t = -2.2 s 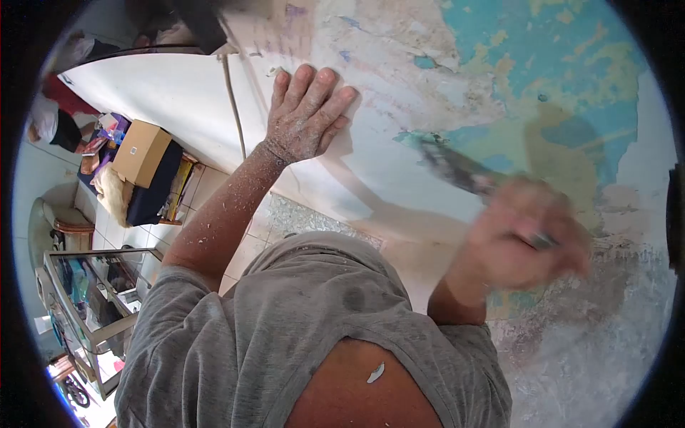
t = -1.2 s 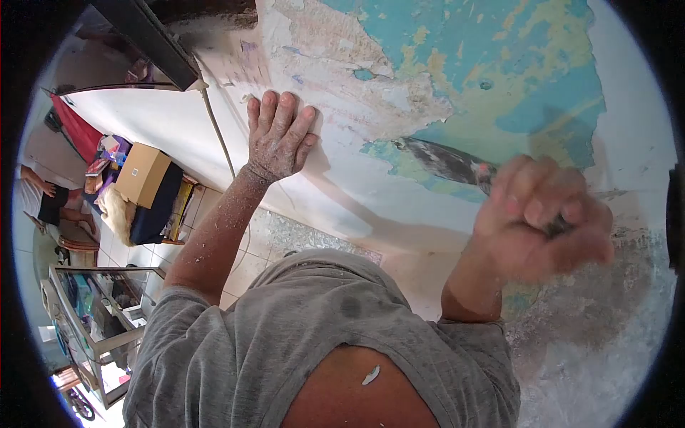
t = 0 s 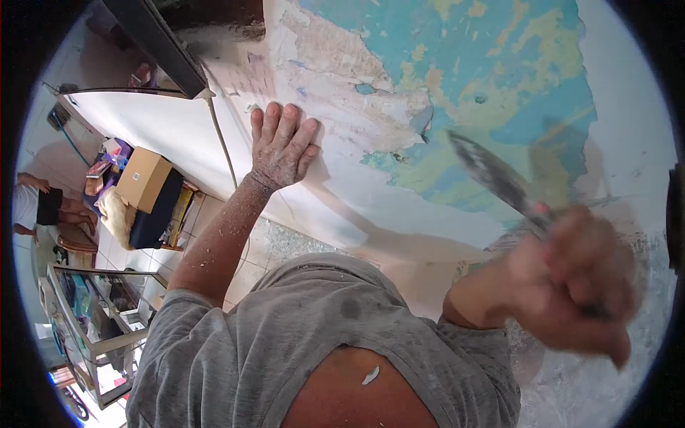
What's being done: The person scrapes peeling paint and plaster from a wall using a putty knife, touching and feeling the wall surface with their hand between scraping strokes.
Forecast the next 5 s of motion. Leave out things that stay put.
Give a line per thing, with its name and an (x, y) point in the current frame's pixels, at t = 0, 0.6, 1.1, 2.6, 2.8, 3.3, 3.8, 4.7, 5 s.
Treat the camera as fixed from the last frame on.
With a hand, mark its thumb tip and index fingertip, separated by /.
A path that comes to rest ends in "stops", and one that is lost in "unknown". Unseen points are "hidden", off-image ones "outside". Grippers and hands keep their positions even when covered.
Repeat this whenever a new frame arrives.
metal putty knife: (520, 199) (529, 193) (458, 165) (495, 166) (508, 171) (481, 174) (504, 228) (438, 185) (432, 180)
left hand: (314, 146)/(314, 119) (315, 147)/(315, 117) (315, 146)/(316, 117) (316, 149)/(315, 121) (308, 166)/(308, 138) (316, 141)/(314, 92) (338, 208)/(357, 184) (350, 104)/(339, 49) (346, 110)/(337, 59)
right hand: (626, 337)/(586, 290) (614, 380)/(629, 314) (616, 294)/(571, 220) (637, 361)/(648, 268) (638, 360)/(657, 288) (649, 246)/(606, 219) (631, 290)/(591, 284) (596, 237)/(521, 231) (588, 245)/(511, 228)

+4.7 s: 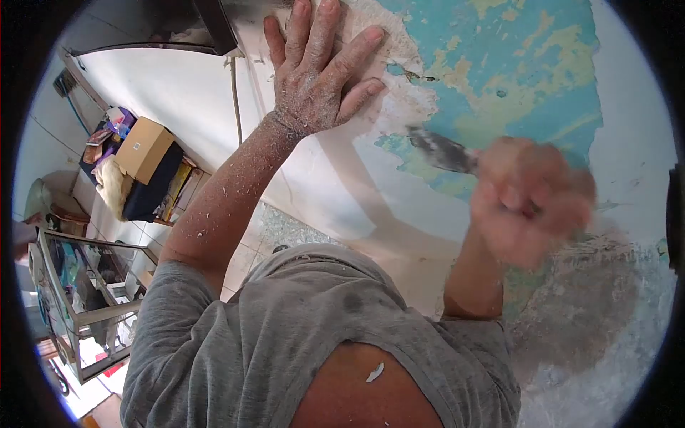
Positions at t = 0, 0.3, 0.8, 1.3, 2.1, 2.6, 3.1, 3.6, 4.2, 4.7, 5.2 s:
metal putty knife: (464, 160) (459, 156) (497, 176) (505, 180) (461, 166) (424, 151) (509, 179) (508, 178) (490, 156) (496, 167) (495, 164)
left hand: (376, 83)/(375, 28) (370, 89)/(370, 38) (373, 88)/(376, 35) (369, 89)/(371, 37) (368, 85)/(374, 40) (370, 86)/(378, 44) unknown
right hand: (605, 222)/(539, 210) (599, 226)/(529, 208) (597, 309)/(543, 249) (602, 362)/(576, 281) (526, 366)/(506, 271) (531, 255)/(489, 197) (597, 380)/(568, 309) (601, 385)/(570, 306) (598, 339)/(555, 253) (617, 358)/(583, 286) (583, 342)/(533, 249)

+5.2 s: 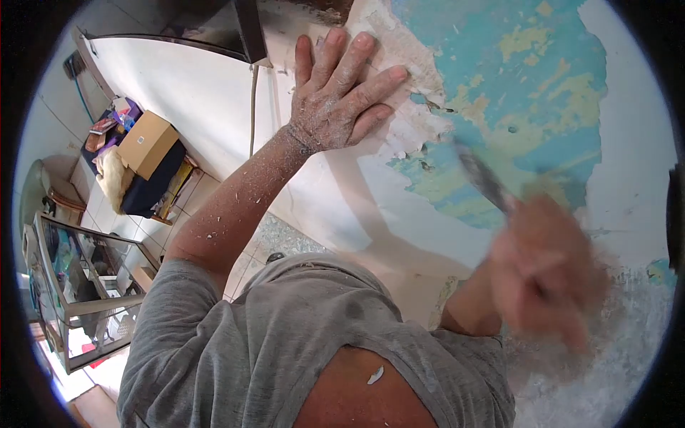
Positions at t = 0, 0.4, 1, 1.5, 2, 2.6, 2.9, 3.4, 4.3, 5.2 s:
metal putty knife: (502, 198) (483, 194) (498, 203) (521, 206) (532, 207) (474, 169) (442, 152) (422, 139) (480, 203) (451, 183)
right hand: (569, 347)/(529, 270) (557, 392)/(556, 314) (561, 305)/(517, 235) (579, 389)/(578, 318) (590, 391)/(581, 322) (563, 302)/(541, 221) (560, 254)/(515, 184) (575, 270)/(524, 213) (560, 391)/(547, 313) (553, 356)/(519, 274)

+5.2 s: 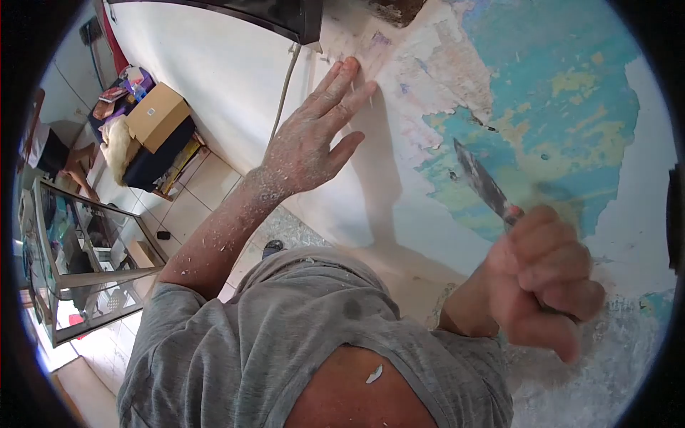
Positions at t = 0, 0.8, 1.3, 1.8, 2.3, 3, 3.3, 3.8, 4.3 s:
metal putty knife: (500, 203) (476, 194) (471, 191) (430, 185) (446, 187) (435, 184) (436, 192) (438, 186) (469, 226)
left hand: (356, 133)/(372, 83) (250, 45)/(308, 59) (373, 172)/(386, 113) (365, 168)/(383, 115) (364, 167)/(384, 115) (360, 166)/(382, 115) stops
right hand: (567, 363)/(550, 292) (540, 261)/(499, 235) (513, 347)/(507, 271) (492, 222)/(471, 202) (492, 273)/(477, 224) (480, 239)/(472, 206) (457, 233)/(458, 217) (496, 320)/(490, 266) (469, 267)/(463, 242)

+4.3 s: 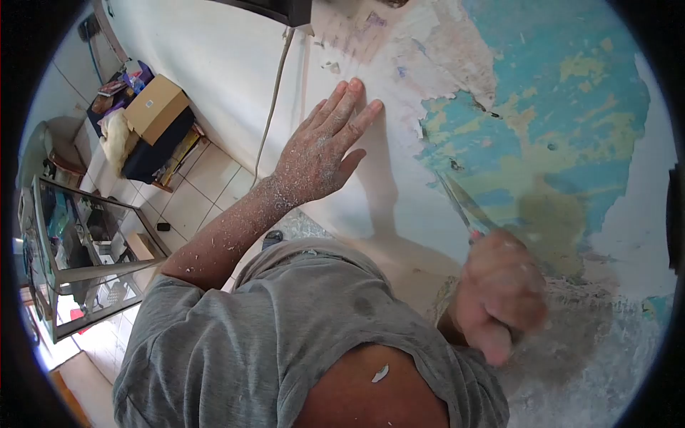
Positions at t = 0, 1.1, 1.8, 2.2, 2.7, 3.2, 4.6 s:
metal putty knife: (471, 219) (475, 224) (452, 147) (457, 125) (446, 116) (459, 121) (429, 106)
left hand: (357, 151)/(380, 102) (464, 238)/(453, 246) (489, 243)/(510, 235) (503, 224)/(523, 216) (501, 221)/(510, 210) (503, 214)/(502, 212) (491, 199)/(497, 184)
right hand: (470, 265)/(465, 237) (542, 334)/(529, 287) (534, 303)/(532, 279) (547, 281)/(537, 256) (538, 267)/(528, 241) (529, 312)/(528, 267) (525, 258)/(512, 224)

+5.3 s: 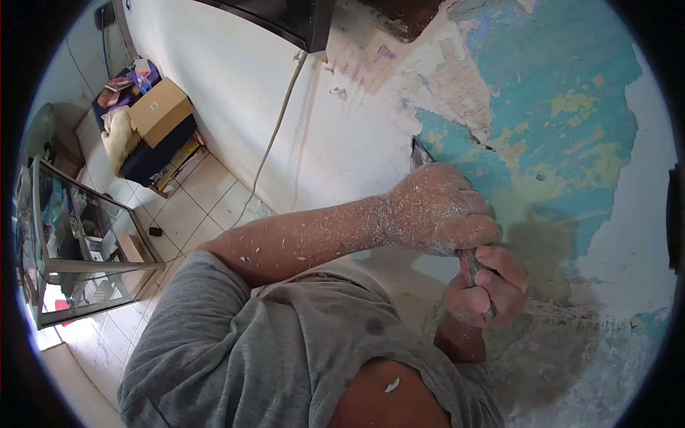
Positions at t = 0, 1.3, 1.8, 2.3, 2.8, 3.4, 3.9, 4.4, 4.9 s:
metal putty knife: (423, 157) (414, 141) (405, 143) (390, 122) (401, 133) (375, 111) (415, 106) (426, 81) (460, 91)
left hand: (476, 249)/(480, 238) (463, 234)/(475, 221) (457, 224)/(469, 206) (460, 225)/(475, 208) (452, 230)/(476, 213) (438, 199)/(459, 181) (487, 233)/(506, 215) (498, 218)/(522, 206) (530, 237)/(551, 219)
right hand: (464, 319)/(480, 280) (478, 301)/(479, 258) (454, 286)/(460, 244) (467, 292)/(478, 254) (462, 278)/(456, 238) (458, 254)/(465, 214) (471, 375)/(511, 318) (502, 379)/(528, 292) (539, 412)/(586, 334)

